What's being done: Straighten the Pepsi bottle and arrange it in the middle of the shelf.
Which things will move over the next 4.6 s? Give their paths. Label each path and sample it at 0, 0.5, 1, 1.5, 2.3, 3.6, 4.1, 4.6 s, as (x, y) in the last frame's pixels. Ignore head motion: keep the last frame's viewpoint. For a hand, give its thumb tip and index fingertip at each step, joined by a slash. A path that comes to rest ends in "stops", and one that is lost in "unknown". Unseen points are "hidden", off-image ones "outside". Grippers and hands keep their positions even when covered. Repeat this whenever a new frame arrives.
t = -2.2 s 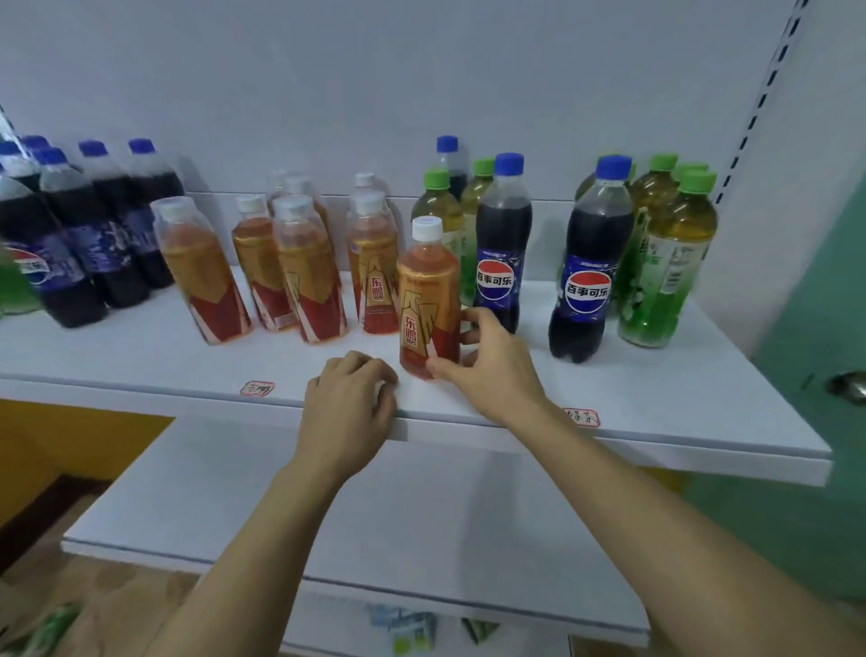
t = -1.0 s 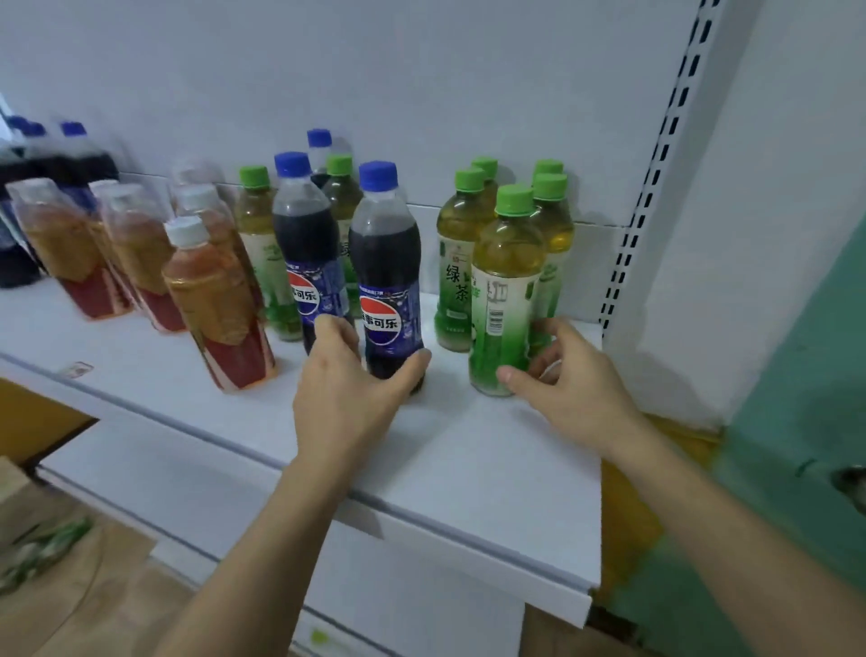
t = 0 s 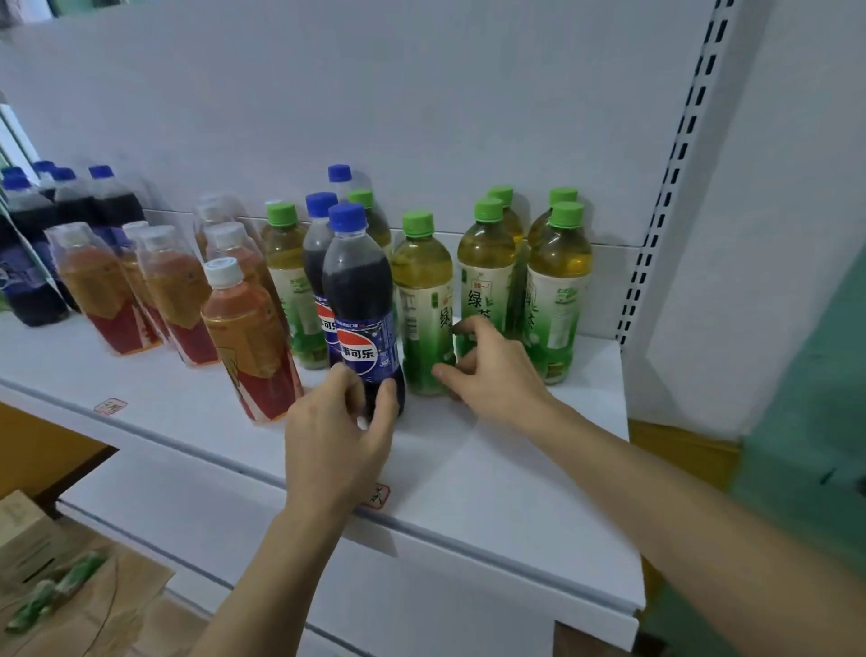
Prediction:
green tea bottle: (424, 305) (442, 290) stops
green tea bottle: (556, 294) (556, 294) (513, 313) (498, 317) (491, 319) hidden hidden (455, 205)
left hand: (391, 384)/(360, 408) (533, 342)/(533, 346) (539, 325)/(492, 319) (519, 344)/(464, 333) (517, 356)/(467, 325) unknown
right hand: (431, 368)/(452, 331) (539, 320)/(580, 285) (497, 373)/(504, 329) (573, 291)/(577, 274) (556, 196)/(555, 166) unknown

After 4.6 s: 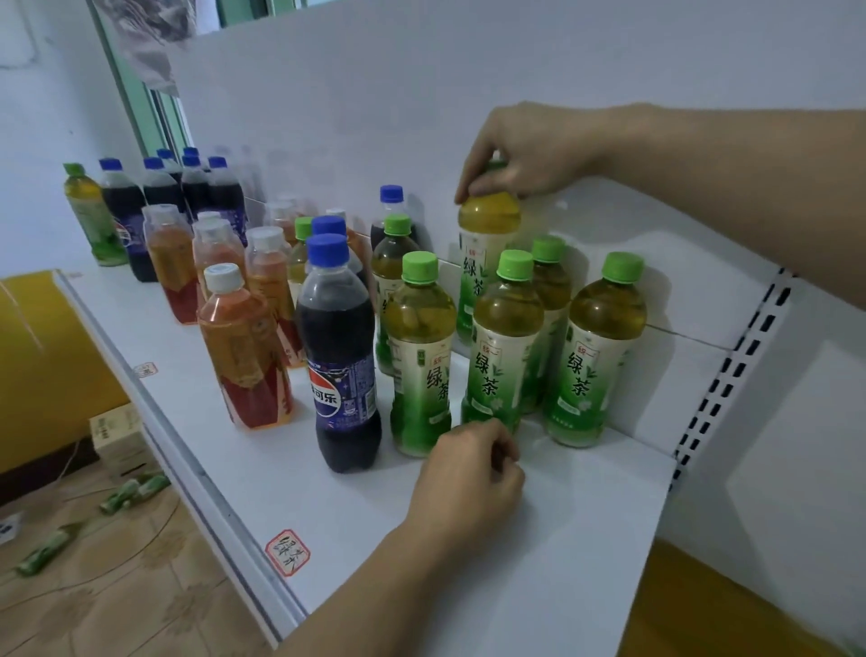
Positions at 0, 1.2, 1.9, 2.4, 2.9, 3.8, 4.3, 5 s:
green tea bottle: (419, 355) (419, 355) (419, 355) (419, 355) (419, 355) (410, 355) (494, 350) (570, 376)
green tea bottle: (486, 251) (474, 307) stops
green tea bottle: (502, 345) (498, 348) (444, 316) stops
green tea bottle: (547, 312) (547, 312) (547, 312) (534, 323) (528, 334) stops
green tea bottle: (595, 352) (595, 352) (595, 352) (595, 352) (599, 350) (590, 301) stops
left hand: (506, 459)/(518, 457) (533, 495)/(541, 493) (526, 489)/(540, 487) (535, 443)/(533, 429) (559, 475)/(572, 455) (511, 514)/(537, 478) (528, 470)/(458, 376) (571, 469)/(546, 407)
right hand: (472, 193)/(456, 202) (476, 277)/(483, 270) (450, 233)/(454, 217) (513, 257)/(516, 256) (585, 289)/(595, 279) (389, 289)/(390, 258) (465, 249)/(501, 262) (540, 284)/(576, 295)

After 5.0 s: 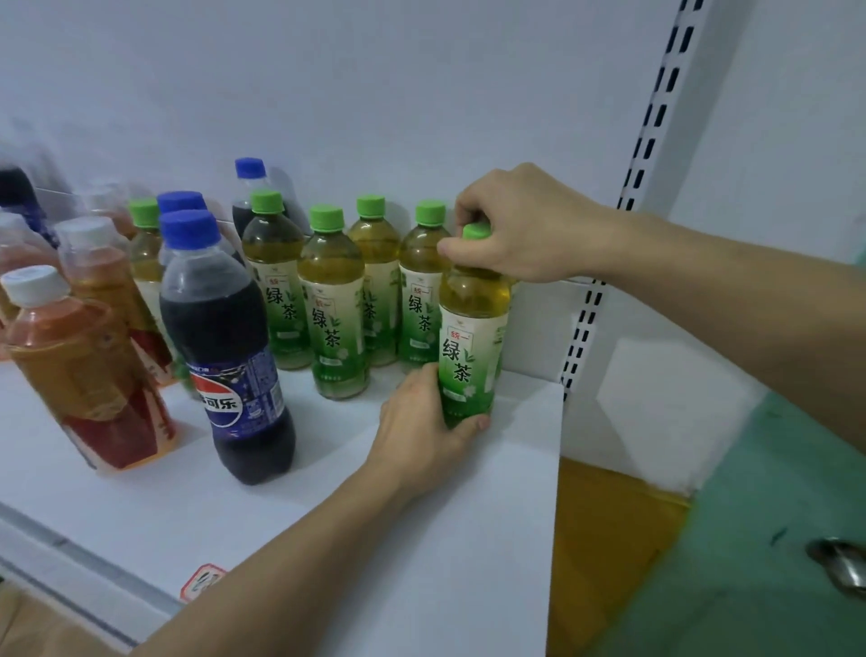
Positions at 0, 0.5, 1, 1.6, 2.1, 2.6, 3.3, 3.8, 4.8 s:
green tea bottle: (333, 303) (333, 303) (363, 289) (407, 316) (412, 312) (409, 311) (405, 314) (403, 327) (403, 327)
green tea bottle: (276, 280) (276, 280) (276, 280) (276, 280) (276, 280) (276, 280) (276, 280) (276, 280) (336, 287)
left hand: (487, 414)/(454, 365) (486, 418)/(450, 370) (400, 373)/(381, 329) (417, 390)/(385, 344) (431, 411)/(403, 339) (427, 411)/(400, 341) (422, 407)/(395, 339) (367, 400)/(372, 365) (360, 378)/(300, 325)
right hand: (434, 244)/(467, 251) (296, 196)/(298, 182) (327, 221)/(338, 218) (378, 245)/(380, 247) (455, 379)/(508, 333) (443, 421)/(474, 351) (442, 408)/(502, 337) (299, 191)/(293, 158) (295, 213)/(304, 213)

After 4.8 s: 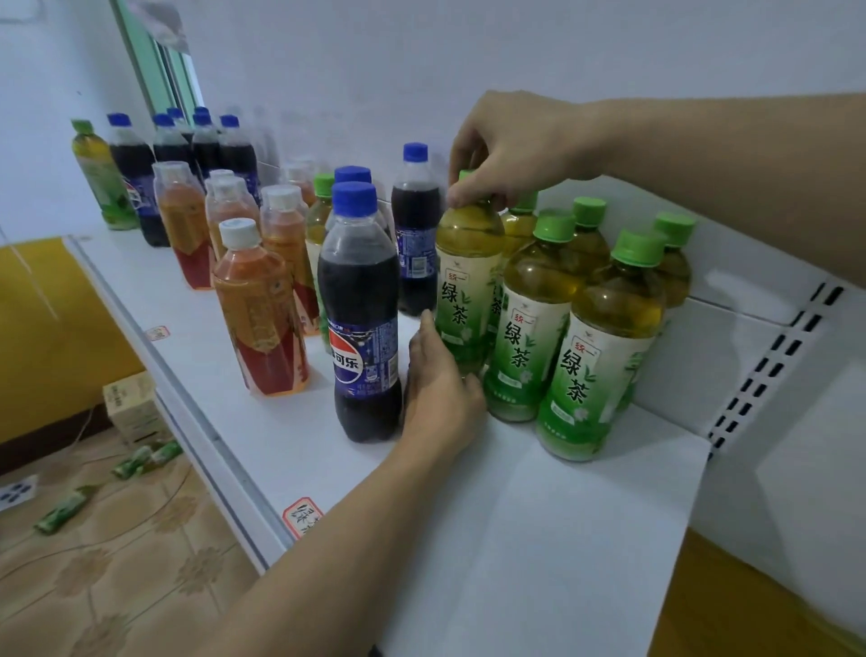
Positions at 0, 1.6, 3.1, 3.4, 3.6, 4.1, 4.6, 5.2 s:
Pepsi bottle: (360, 314) (360, 314) hidden hidden (371, 191) (374, 202) (370, 217) (370, 217)
Pepsi bottle: (349, 176) (349, 176) (349, 176) (349, 176) (349, 176) (349, 176) (337, 269) (411, 233)
green tea bottle: (468, 275) (459, 293) stops
left hand: (471, 372)/(427, 307) (390, 482)/(428, 467) unknown
right hand: (446, 197)/(454, 199) (435, 258)/(429, 217) unknown

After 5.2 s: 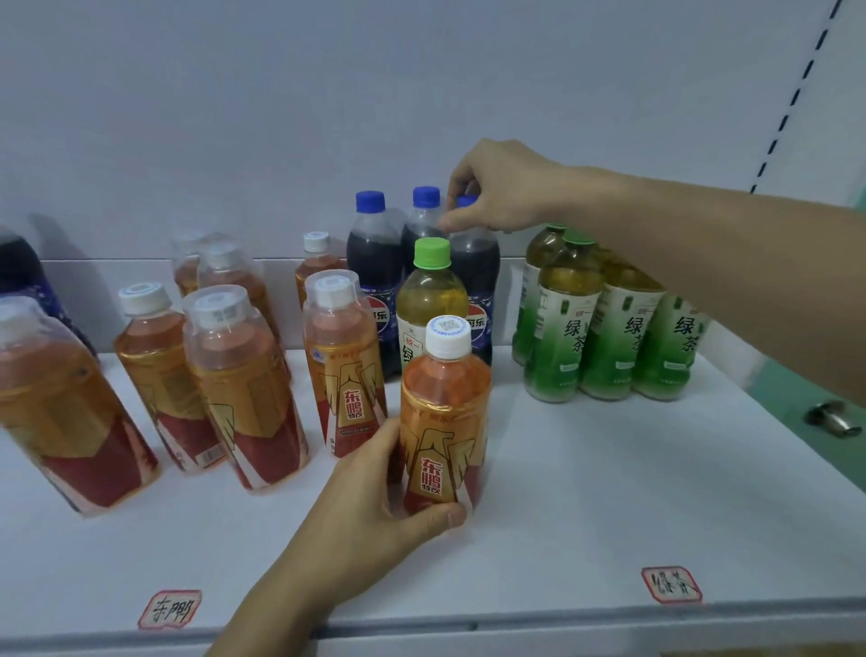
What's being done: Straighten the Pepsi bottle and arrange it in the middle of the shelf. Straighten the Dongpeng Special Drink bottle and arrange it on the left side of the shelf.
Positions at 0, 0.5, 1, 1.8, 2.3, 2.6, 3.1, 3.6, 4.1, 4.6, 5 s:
green tea bottle: (430, 309) (463, 313) (633, 345) (701, 335) (694, 332) (703, 331) (698, 331) (712, 334) (775, 335) stops
left hand: (473, 509)/(444, 420) (458, 508)/(420, 425) (661, 519)/(599, 416) (717, 426)/(666, 377) (727, 430)/(675, 383) (725, 430)/(682, 380) (704, 423)/(667, 378) (718, 433)/(680, 388) (603, 497)/(591, 462) outside outside
right hand: (436, 223)/(454, 215) (431, 266)/(442, 254) (628, 267)/(620, 238) (800, 342)/(792, 331) (719, 371)/(690, 337) (728, 374)/(684, 342) (713, 373)/(683, 343) (736, 368)/(704, 342) (755, 385)/(741, 356) outside outside

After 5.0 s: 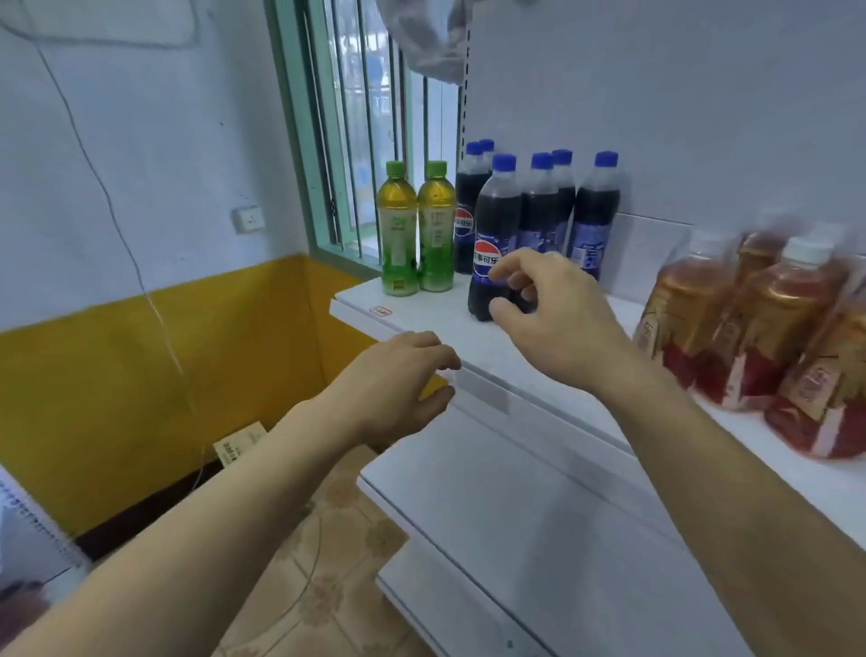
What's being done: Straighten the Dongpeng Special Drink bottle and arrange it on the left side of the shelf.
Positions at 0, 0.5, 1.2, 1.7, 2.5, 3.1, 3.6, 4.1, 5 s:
green tea bottle: (396, 229) (396, 229) (405, 232) (578, 239) hidden outside outside outside outside
left hand: (459, 381)/(466, 357) (380, 306)/(386, 294) (406, 288)/(403, 256) (526, 328)/(540, 258) outside outside outside outside outside
right hand: (493, 300)/(489, 276) (378, 163)/(384, 136) (389, 178)/(387, 174) (643, 115)/(622, 115) unknown

